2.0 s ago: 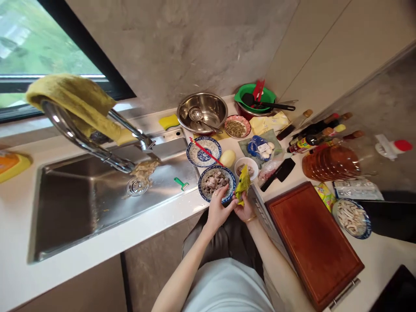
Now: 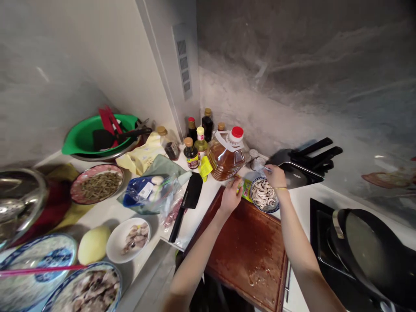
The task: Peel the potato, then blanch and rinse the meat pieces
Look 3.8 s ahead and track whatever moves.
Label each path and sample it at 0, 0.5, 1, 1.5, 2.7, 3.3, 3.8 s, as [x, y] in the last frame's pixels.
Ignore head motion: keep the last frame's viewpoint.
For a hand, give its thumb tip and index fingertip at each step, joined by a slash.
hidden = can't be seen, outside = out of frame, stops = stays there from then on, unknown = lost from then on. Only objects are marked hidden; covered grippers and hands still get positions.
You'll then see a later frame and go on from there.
white printed seasoning bag: [259, 165] [191, 209] [167, 237] [172, 225] [172, 219] [171, 224] [173, 218]
left hand: [242, 188]/[243, 178] [181, 231]/[187, 225] [115, 300]/[129, 273] outside/[135, 301] [144, 273]/[151, 253] [148, 265]/[157, 247] [150, 267]/[159, 249]
right hand: [265, 169]/[262, 168] [208, 227]/[215, 201] [151, 277]/[162, 252] [160, 258]/[171, 249] [161, 256]/[172, 247] [163, 254]/[176, 247] [162, 249]/[175, 241]

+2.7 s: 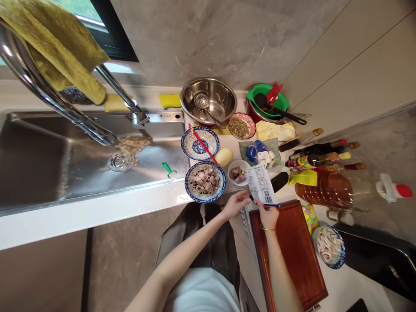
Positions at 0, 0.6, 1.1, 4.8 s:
white printed seasoning bag: [261, 185] [255, 186] [261, 184] [216, 181]
left hand: [251, 201]/[249, 193] [250, 198]/[248, 192] [250, 200]/[249, 194] [209, 210]/[213, 206]
right hand: [257, 201]/[257, 202] [256, 201]/[258, 204] [258, 198]/[259, 200] [224, 195]/[226, 193]

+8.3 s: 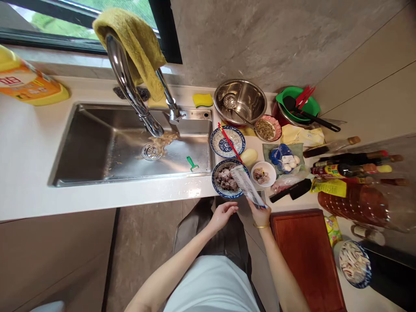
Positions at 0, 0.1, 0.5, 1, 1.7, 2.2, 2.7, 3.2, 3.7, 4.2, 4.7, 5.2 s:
white printed seasoning bag: [248, 186] [246, 184] [252, 183] [259, 189] [248, 188] [255, 188] [253, 187] [253, 188] [252, 184] [257, 198] [245, 204] [255, 192]
left hand: [237, 207]/[238, 204] [236, 206]/[238, 204] [237, 200]/[237, 193] [249, 192]/[247, 194] [242, 194]/[243, 192] [243, 186]/[243, 185] [239, 184]/[243, 186] [243, 198]/[245, 185] [244, 199]/[248, 184] [245, 210]/[250, 196] [237, 215]/[243, 201] [246, 204]/[252, 190]
right hand: [249, 200]/[250, 198] [247, 197]/[248, 194] [250, 199]/[250, 197] [252, 204]/[254, 195] [252, 202]/[252, 197] [252, 203]/[253, 201] [254, 201]/[255, 197] [254, 202]/[254, 197] [253, 198]/[253, 194] [256, 211]/[256, 210] [249, 215]/[248, 211] [253, 204]/[254, 203]

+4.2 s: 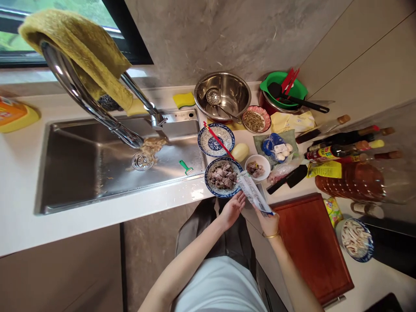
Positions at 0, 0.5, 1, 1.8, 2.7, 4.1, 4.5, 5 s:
white printed seasoning bag: [254, 192] [243, 200] [252, 186] [272, 195] [316, 198] stops
glass bottle with yellow flip cap: [358, 150] [358, 150] [358, 150] [358, 150] [358, 150] [358, 150] [364, 149] [386, 142]
left hand: [242, 207]/[245, 193] [234, 214]/[239, 198] [241, 202]/[245, 186] [267, 192]/[272, 187] [310, 185]/[314, 182] [322, 180]/[325, 181] [323, 181]/[327, 181] [339, 175]/[343, 176]
right hand: [254, 206]/[254, 205] [247, 212]/[245, 207] [249, 200]/[251, 199] [271, 201]/[273, 194] [312, 186]/[304, 187] [373, 139]/[381, 144] [371, 145]/[378, 146] outside

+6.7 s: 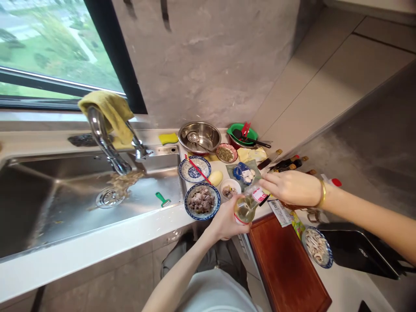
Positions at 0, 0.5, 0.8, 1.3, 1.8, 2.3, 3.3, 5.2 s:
glass bottle with yellow flip cap: [251, 204] [243, 220] [239, 220] [230, 220] [230, 221] [231, 218] [231, 215] [243, 212]
left hand: [249, 224]/[246, 198] [242, 249]/[244, 213] [238, 249]/[242, 214] [231, 222]/[227, 209] [224, 214]/[225, 211] [224, 210]/[225, 208] [223, 208]/[226, 207] [240, 201]/[242, 201]
right hand: [269, 191]/[259, 188] [262, 207]/[230, 193] unknown

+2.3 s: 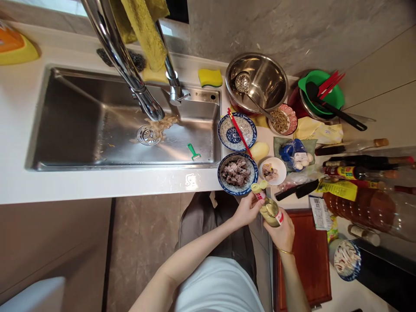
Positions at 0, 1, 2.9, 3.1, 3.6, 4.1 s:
glass bottle with yellow flip cap: [268, 208] [270, 205] [285, 209] [289, 209] [291, 207] [292, 206]
left hand: [265, 201]/[265, 195] [265, 197]/[265, 193] [292, 199]/[291, 196] [295, 197]/[293, 196] [294, 194]/[292, 192] [294, 193]/[292, 192]
right hand: [267, 219]/[276, 208] [271, 216]/[280, 206] [274, 217]/[288, 211] [279, 218]/[292, 213] [282, 215]/[295, 210] [284, 215]/[296, 210]

